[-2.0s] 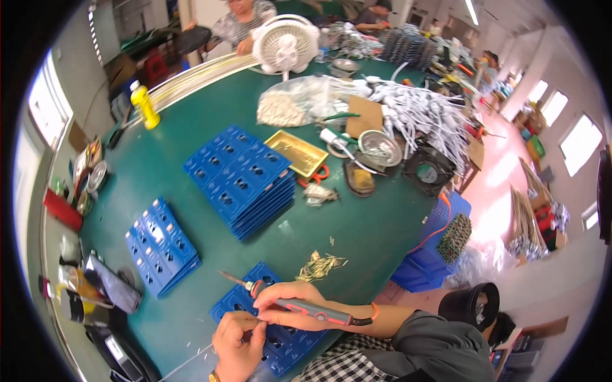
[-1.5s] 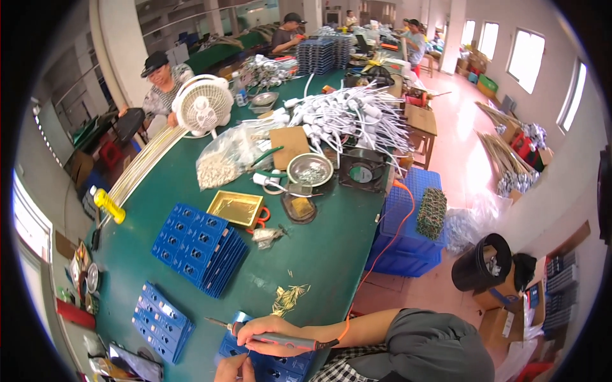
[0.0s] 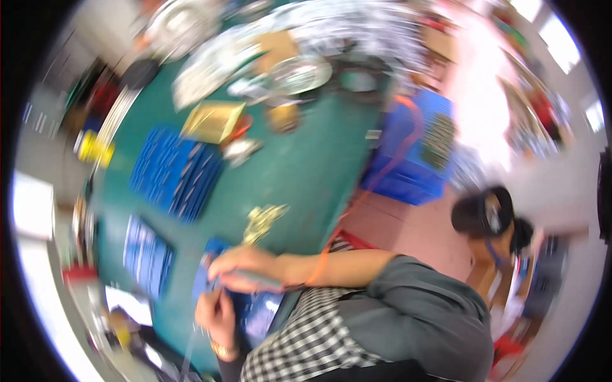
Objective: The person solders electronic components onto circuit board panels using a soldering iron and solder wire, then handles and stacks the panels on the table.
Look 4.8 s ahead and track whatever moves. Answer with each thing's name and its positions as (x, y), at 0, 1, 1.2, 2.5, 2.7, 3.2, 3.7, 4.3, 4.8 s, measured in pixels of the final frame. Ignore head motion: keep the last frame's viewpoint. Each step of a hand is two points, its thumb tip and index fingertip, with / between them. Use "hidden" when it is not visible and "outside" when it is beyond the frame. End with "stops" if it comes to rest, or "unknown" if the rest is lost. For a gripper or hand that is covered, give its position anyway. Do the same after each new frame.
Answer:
grey and red soldering iron: (244, 276) (246, 255) (245, 258) (233, 264) (234, 259) (238, 265) (236, 261) (245, 264) (250, 267)
thin silver solder wire: (193, 336) (201, 323) (203, 323) (203, 321) (205, 321) stops
left hand: (221, 290)/(221, 291) (230, 286)/(226, 288) (230, 285)/(225, 287) (228, 284)/(223, 285) (231, 284)/(225, 286) stops
right hand: (226, 281)/(216, 278) (239, 258)/(226, 255) (239, 260)/(225, 257) (233, 264)/(221, 261) (235, 261)/(224, 254) (236, 266)/(222, 265) (235, 263)/(221, 260) (241, 265)/(234, 259) (247, 267)/(236, 264)

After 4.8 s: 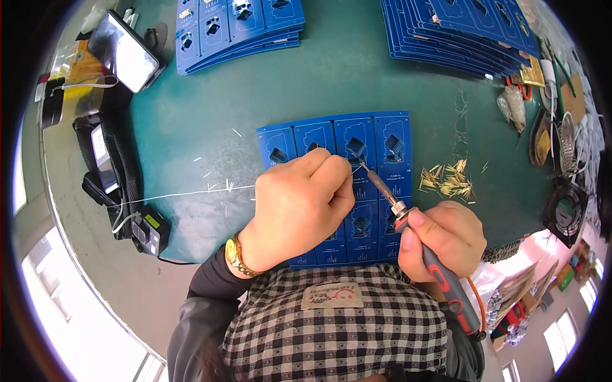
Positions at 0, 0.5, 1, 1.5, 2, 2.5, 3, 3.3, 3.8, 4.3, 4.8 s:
grey and red soldering iron: (426, 250) (432, 244) (451, 210) (493, 218) (463, 248) (456, 249) (465, 241) (459, 238) (472, 239) (468, 228) (455, 232)
thin silver solder wire: (239, 187) (233, 185) (260, 209) (236, 196) (253, 181) (254, 177) (254, 174) stops
left hand: (339, 178)/(334, 185) (334, 175)/(335, 177) (378, 222)/(387, 224) (343, 179)/(339, 184) (368, 172)/(365, 176) (369, 167)/(366, 171) (369, 166)/(366, 165) stops
right hand: (406, 225)/(410, 215) (413, 223)/(424, 208) (401, 227)/(428, 207) (472, 207)/(486, 188) (446, 224)/(452, 212) (440, 224)/(443, 207) (445, 211)/(453, 197) (439, 208)/(444, 195) (451, 216)/(465, 201) (440, 211)/(446, 191) (431, 212)/(436, 194)

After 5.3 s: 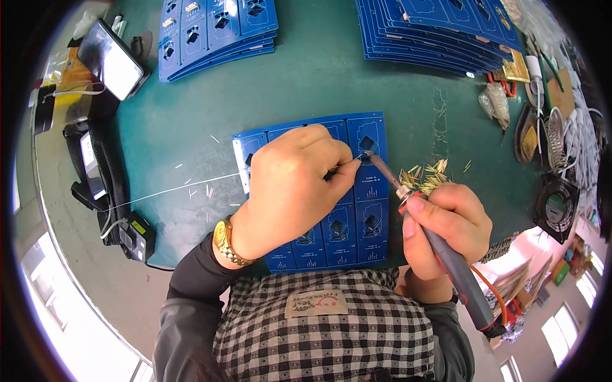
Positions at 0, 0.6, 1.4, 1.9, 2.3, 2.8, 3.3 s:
grey and red soldering iron: (433, 239) (448, 224) (459, 214) (465, 212) (455, 216) (447, 228) (462, 234)
thin silver solder wire: (232, 175) (215, 198) (228, 180) stops
left hand: (344, 163)/(340, 164) (344, 193)/(337, 190) (346, 179)/(341, 176) (345, 178)/(340, 176) (342, 174)/(338, 174) stops
right hand: (409, 220)/(414, 201) (411, 217)/(437, 182) (432, 201)/(436, 191) (438, 198)/(444, 187) (433, 196)/(446, 189) (422, 208)/(433, 201) (437, 211)/(454, 204)

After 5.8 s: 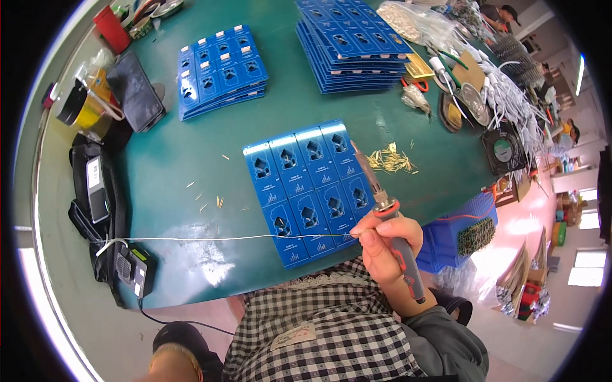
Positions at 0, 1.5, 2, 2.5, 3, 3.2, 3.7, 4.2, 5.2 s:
grey and red soldering iron: (390, 222) (367, 206) (369, 201) (380, 228) (363, 254) (358, 257) (349, 263) (360, 252) (350, 252)
thin silver solder wire: (239, 238) (202, 211) (201, 209) (179, 228) (200, 252) (202, 254) (204, 255) stops
right hand: (361, 234)/(378, 225) (342, 188)/(341, 177) (348, 191)/(348, 173) (368, 225)/(370, 209) (347, 254)/(345, 240) (339, 257)/(337, 243) (333, 259)/(328, 246) (345, 254)/(336, 240) (339, 256)/(329, 242)

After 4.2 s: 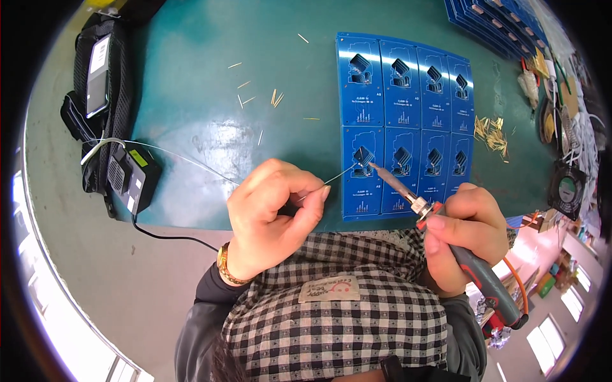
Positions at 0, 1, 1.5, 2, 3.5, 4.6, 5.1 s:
grey and red soldering iron: (449, 243) (440, 239) (445, 230) (437, 237) (428, 248) (474, 231) (460, 250)
thin silver solder wire: (227, 178) (231, 178) (230, 178) (231, 179) (238, 178) (287, 198) (270, 181)
left hand: (318, 188)/(315, 190) (322, 192)/(318, 193) (320, 191)/(317, 194) (320, 191)/(318, 192) (325, 193)/(324, 193) (390, 253)/(390, 243) (360, 184)/(361, 184)
right hand: (424, 232)/(431, 218) (417, 232)/(422, 217) (425, 222)/(425, 208) (417, 229)/(418, 215) (411, 246)/(418, 229) (462, 230)/(481, 209) (441, 241)/(456, 228)

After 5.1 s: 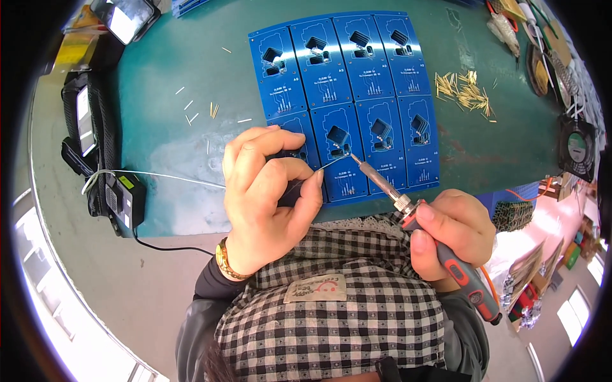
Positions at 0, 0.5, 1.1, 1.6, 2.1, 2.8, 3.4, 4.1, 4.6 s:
grey and red soldering iron: (432, 239) (427, 236) (421, 230) (428, 219) (425, 216) (430, 213) (471, 203) (477, 208) (458, 232)
thin silver solder wire: (215, 185) (215, 184) (213, 181) (212, 181) (215, 181) (216, 183) (199, 171) (243, 167) (244, 168)
left hand: (313, 175)/(305, 175) (312, 177)/(305, 175) (310, 170)/(304, 171) (308, 168)/(302, 167) (308, 167)/(305, 165) (310, 171)/(306, 166) (288, 173)/(272, 170) (355, 163)/(359, 160) (357, 163)/(355, 159)
right hand: (410, 228)/(420, 212) (403, 223)/(409, 207) (398, 219)/(407, 195) (411, 220)/(434, 192) (403, 207)/(411, 189) (412, 210)/(420, 189) (448, 207)/(466, 178) (461, 201)/(480, 181) (438, 218)/(454, 202)

